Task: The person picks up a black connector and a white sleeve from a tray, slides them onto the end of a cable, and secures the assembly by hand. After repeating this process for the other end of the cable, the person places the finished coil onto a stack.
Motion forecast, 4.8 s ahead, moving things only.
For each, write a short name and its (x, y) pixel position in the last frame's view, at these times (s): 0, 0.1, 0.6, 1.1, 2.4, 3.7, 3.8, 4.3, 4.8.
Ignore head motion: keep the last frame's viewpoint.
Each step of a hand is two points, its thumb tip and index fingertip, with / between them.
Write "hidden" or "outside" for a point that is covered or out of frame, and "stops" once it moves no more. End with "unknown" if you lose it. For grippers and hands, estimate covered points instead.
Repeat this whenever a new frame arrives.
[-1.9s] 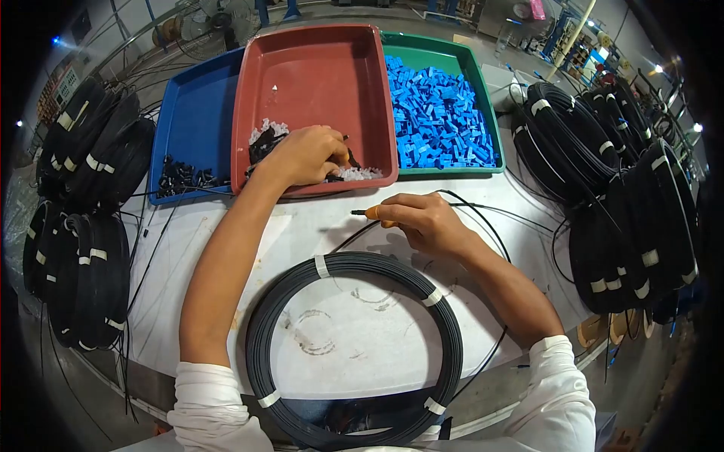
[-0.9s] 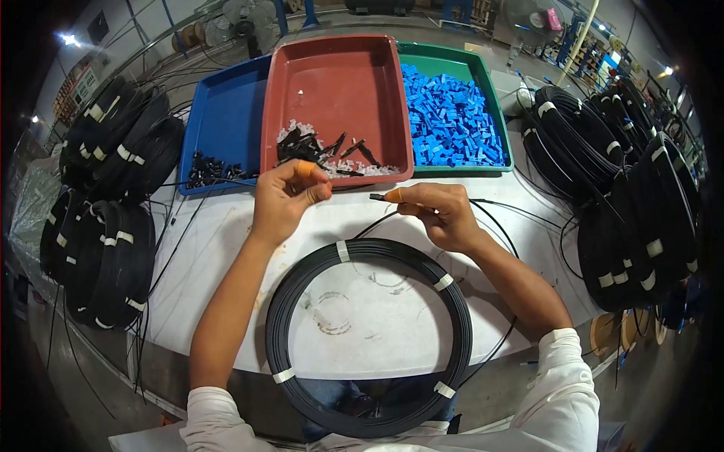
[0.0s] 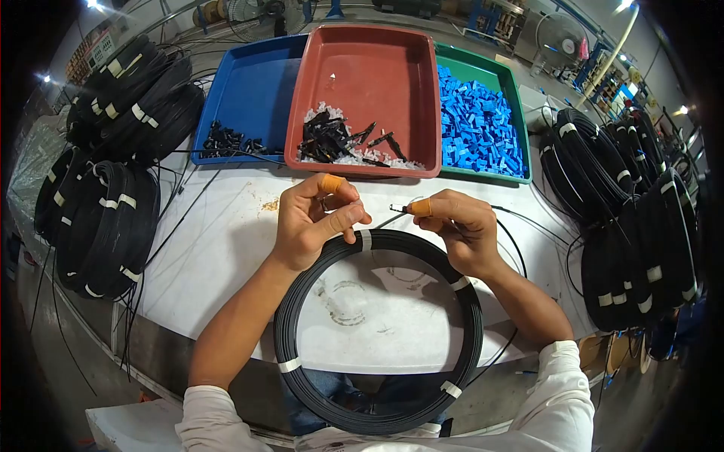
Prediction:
black cable with black connector end: (405, 209) (405, 209) (388, 217) stops
small white sleeve: (364, 212) (366, 212) (377, 216) (378, 217) (375, 216) hidden hidden hidden hidden
left hand: (357, 211)/(348, 200) (358, 212)/(357, 201) (368, 222)/(371, 213) (369, 224)/(371, 215) (364, 222)/(365, 200) (376, 218)/(370, 186) (402, 182)/(396, 161) (471, 104)/(477, 98) (479, 86)/(480, 82)
right hand: (436, 223)/(410, 208) (437, 223)/(411, 207) (431, 232)/(404, 216) (433, 235)/(403, 216) (416, 227)/(400, 211) (410, 230)/(403, 214) stops

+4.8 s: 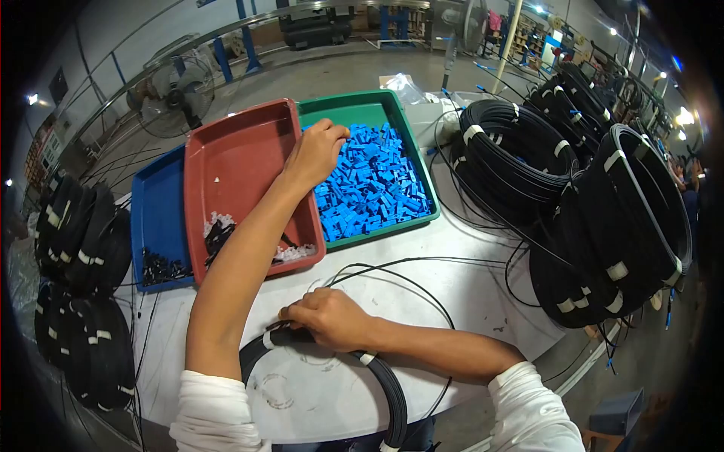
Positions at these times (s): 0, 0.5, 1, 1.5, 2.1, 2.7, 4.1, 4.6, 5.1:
black cable with black connector end: (278, 324) (276, 318) (256, 326) (260, 330) (260, 334) (257, 330) (256, 333) stops
blue connector housing: hidden (218, 297) (207, 318) (229, 340) (229, 335) (228, 334) (229, 335) (232, 345) (233, 350)
left hand: (343, 140)/(345, 134) (211, 304)/(208, 291) (208, 322)/(210, 305) (241, 352)/(228, 329) (243, 338)/(233, 331) (238, 337)/(225, 314) (239, 339)/(214, 307) (248, 348)/(207, 311) (252, 352)/(213, 319)
right hand: (300, 328)/(289, 316) (296, 319)/(283, 312) (275, 326)/(259, 319) (283, 328)/(262, 320) (293, 335)/(263, 331) (298, 329)/(260, 330) (273, 335)/(265, 327) (275, 341)/(266, 333) (281, 339)/(266, 335)

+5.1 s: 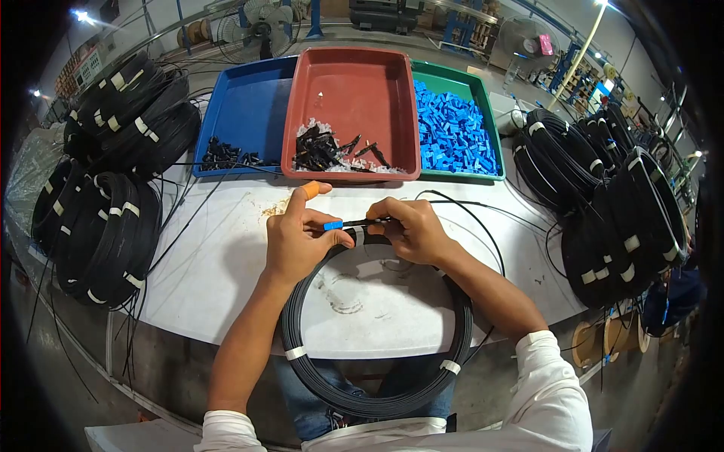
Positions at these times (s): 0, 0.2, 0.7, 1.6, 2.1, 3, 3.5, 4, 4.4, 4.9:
black cable with black connector end: (356, 223) (361, 228) (368, 222) (369, 235) (365, 230) (361, 234) (363, 233) (352, 233) stops
blue connector housing: (333, 226) (339, 231) (349, 225) (352, 241) (351, 234) hidden hidden hidden hidden hidden
left hand: (352, 232)/(326, 187) (357, 243)/(337, 194) (351, 233)/(342, 204) (356, 246)/(356, 209) (355, 239)/(352, 204) (351, 243)/(344, 247) (349, 239)/(351, 238) (333, 232)/(336, 234) stops
right hand: (380, 229)/(374, 217) (373, 233)/(367, 222) (377, 227)/(378, 217) (382, 241)/(385, 233) (378, 234)/(377, 226) (367, 242)/(372, 233) (381, 234)/(379, 230) (371, 229)/(369, 232) (358, 235)/(364, 230) (359, 233)/(365, 232)

